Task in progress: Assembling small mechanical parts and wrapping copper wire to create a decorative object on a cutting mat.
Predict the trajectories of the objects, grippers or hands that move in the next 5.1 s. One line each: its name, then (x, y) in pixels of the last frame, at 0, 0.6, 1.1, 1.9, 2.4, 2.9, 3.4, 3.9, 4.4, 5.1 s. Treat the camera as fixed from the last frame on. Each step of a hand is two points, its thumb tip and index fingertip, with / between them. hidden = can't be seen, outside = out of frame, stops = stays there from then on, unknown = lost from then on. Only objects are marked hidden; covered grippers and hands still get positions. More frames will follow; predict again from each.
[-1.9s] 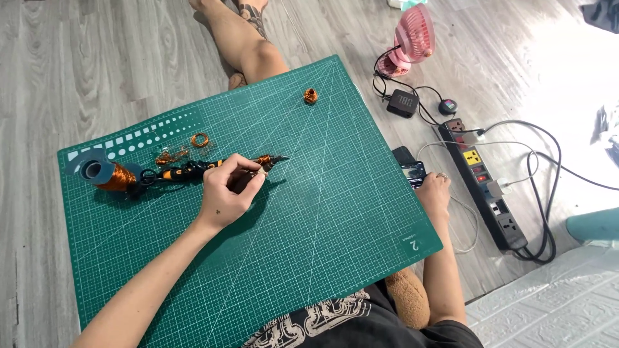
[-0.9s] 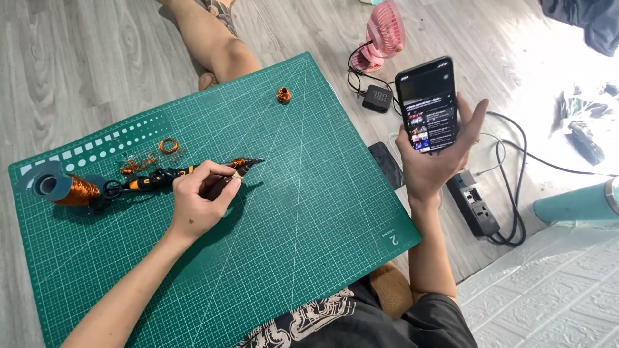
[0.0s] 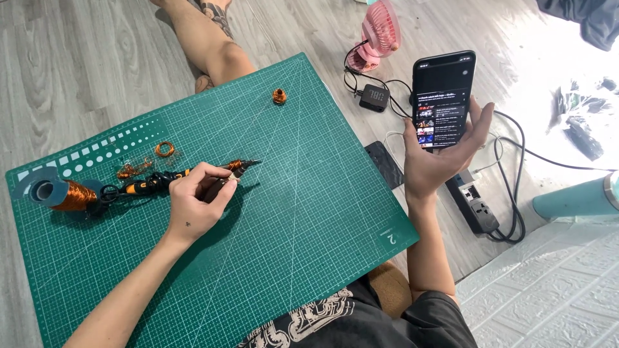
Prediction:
black smartphone: (442, 101) (443, 100) (441, 100) (436, 101) (436, 102) (434, 107) (436, 111) (386, 151) (389, 165) (376, 172)
left hand: (235, 178)/(232, 175) (234, 176)/(231, 175) (234, 176)/(230, 175) (231, 176)/(229, 174) (230, 177)/(227, 174) (231, 176)/(227, 173) (231, 178)/(228, 174) (234, 178)/(229, 174) (224, 185)/(222, 182) (220, 181)/(218, 178)
right hand: (406, 112)/(492, 104) (410, 114)/(459, 118) (410, 113)/(451, 122) (406, 113)/(453, 120) (405, 114)/(453, 121) (404, 118)/(456, 128) (403, 120)/(463, 127) (382, 169)/(412, 138) (387, 183)/(404, 162) (239, 174)/(214, 131)

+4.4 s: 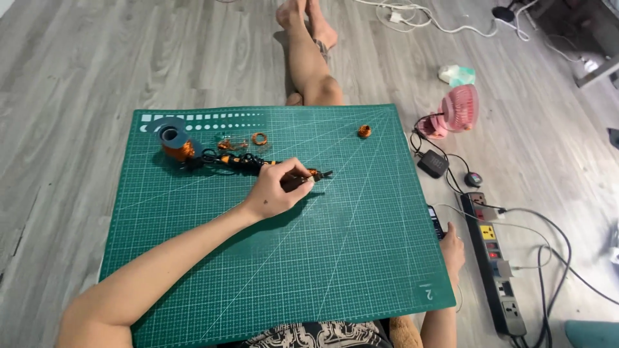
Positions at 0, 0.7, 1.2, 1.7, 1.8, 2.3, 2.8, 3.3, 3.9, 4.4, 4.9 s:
small brown-handled tool with black tip: (301, 180) (302, 177) (299, 174) (301, 176) (301, 176) (299, 174) (299, 183) (300, 193) (299, 171) (297, 183) (299, 190)
left hand: (312, 181)/(310, 179) (309, 177)/(309, 174) (304, 175)/(306, 173) (306, 177)/(307, 175) (304, 175)/(306, 174) (300, 170)/(303, 170) (311, 181)/(311, 182) (315, 194)/(315, 190) (302, 170)/(303, 168) (312, 181)/(313, 181) (314, 191)/(312, 186)
right hand: (428, 238)/(450, 225) (337, 176)/(333, 136) (324, 167)/(320, 155) (320, 173)/(313, 168) (316, 175)/(314, 176) (316, 179)/(312, 180) (319, 178)/(310, 184) (319, 177)/(317, 182) (321, 184)/(317, 180) (317, 175)/(316, 180) (319, 177)/(319, 178)

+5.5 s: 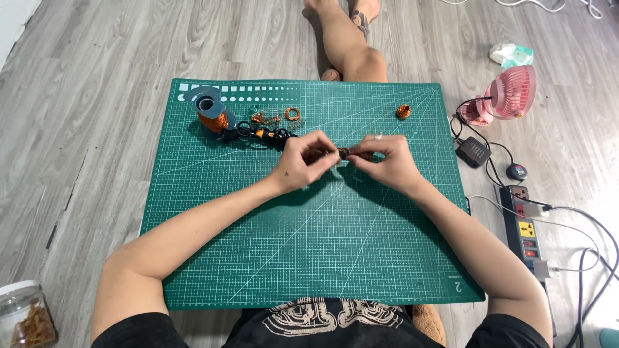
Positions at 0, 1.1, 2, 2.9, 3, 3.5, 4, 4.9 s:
small brown-handled tool with black tip: (329, 156) (333, 166) (329, 163) (330, 166) (330, 167) (334, 168) (332, 167) (325, 154)
left hand: (335, 155)/(335, 153) (340, 171)/(344, 155) (339, 169)/(339, 156) (335, 165)/(337, 156) (336, 167)/(338, 156) (338, 171)/(334, 160) (343, 168)/(334, 160) (335, 153)/(333, 149)

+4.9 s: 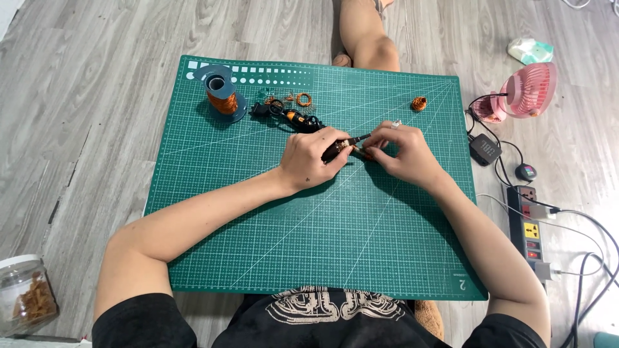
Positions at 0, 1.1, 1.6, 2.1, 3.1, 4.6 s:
black and orange soldering iron wrapped in copper wire: (309, 124) (308, 124) (310, 121) (303, 121) (291, 131) (306, 107)
small brown-handled tool with black tip: (339, 146) (338, 141) (340, 141) (357, 161) (338, 132) (335, 144)
left hand: (349, 145)/(348, 140) (347, 139)/(344, 137) (347, 136)/(343, 135) (373, 162)/(363, 150) (350, 128)/(347, 124) (348, 144)/(347, 141)
right hand: (369, 148)/(367, 147) (377, 153)/(368, 138) (383, 173)/(384, 143) (368, 168)/(374, 158) (357, 171)/(354, 167) (383, 146)/(392, 142)

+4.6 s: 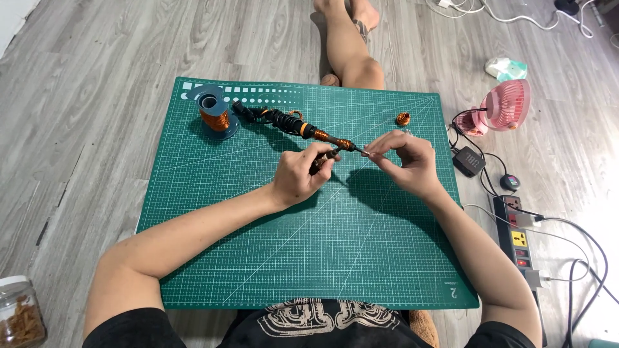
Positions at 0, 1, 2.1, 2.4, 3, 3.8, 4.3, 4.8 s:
black and orange soldering iron wrapped in copper wire: (293, 125) (295, 125) (303, 131) (303, 130) (303, 131) (304, 132) (300, 127) (298, 126)
small brown-handled tool with black tip: (323, 159) (330, 165) (341, 178) (341, 178) (344, 180) (344, 178) (340, 173) (339, 172)
left hand: (334, 158)/(334, 155) (340, 163)/(337, 157) (344, 179)/(342, 170) (344, 179)/(342, 171) (344, 181)/(342, 171) (344, 180)/(342, 172) (342, 174)/(337, 169) (341, 173)/(336, 166)
right hand: (369, 159)/(377, 155) (380, 151)/(379, 150) (381, 152)/(371, 157) (374, 153)/(372, 160) (376, 146)/(372, 151) (383, 134)/(387, 128) (382, 147)/(378, 146) (385, 168)/(381, 170)

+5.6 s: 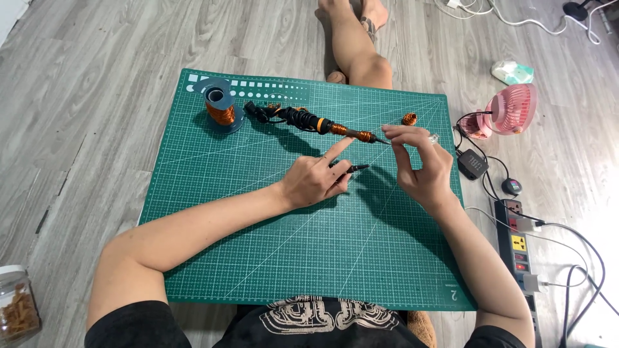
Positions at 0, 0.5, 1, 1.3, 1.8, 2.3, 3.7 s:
right hand: (395, 138)/(393, 141) (389, 144)/(384, 134) (381, 149)/(379, 144) (380, 148)/(380, 141) (366, 167)/(366, 144) (377, 167)/(380, 164) (380, 166)/(377, 166)

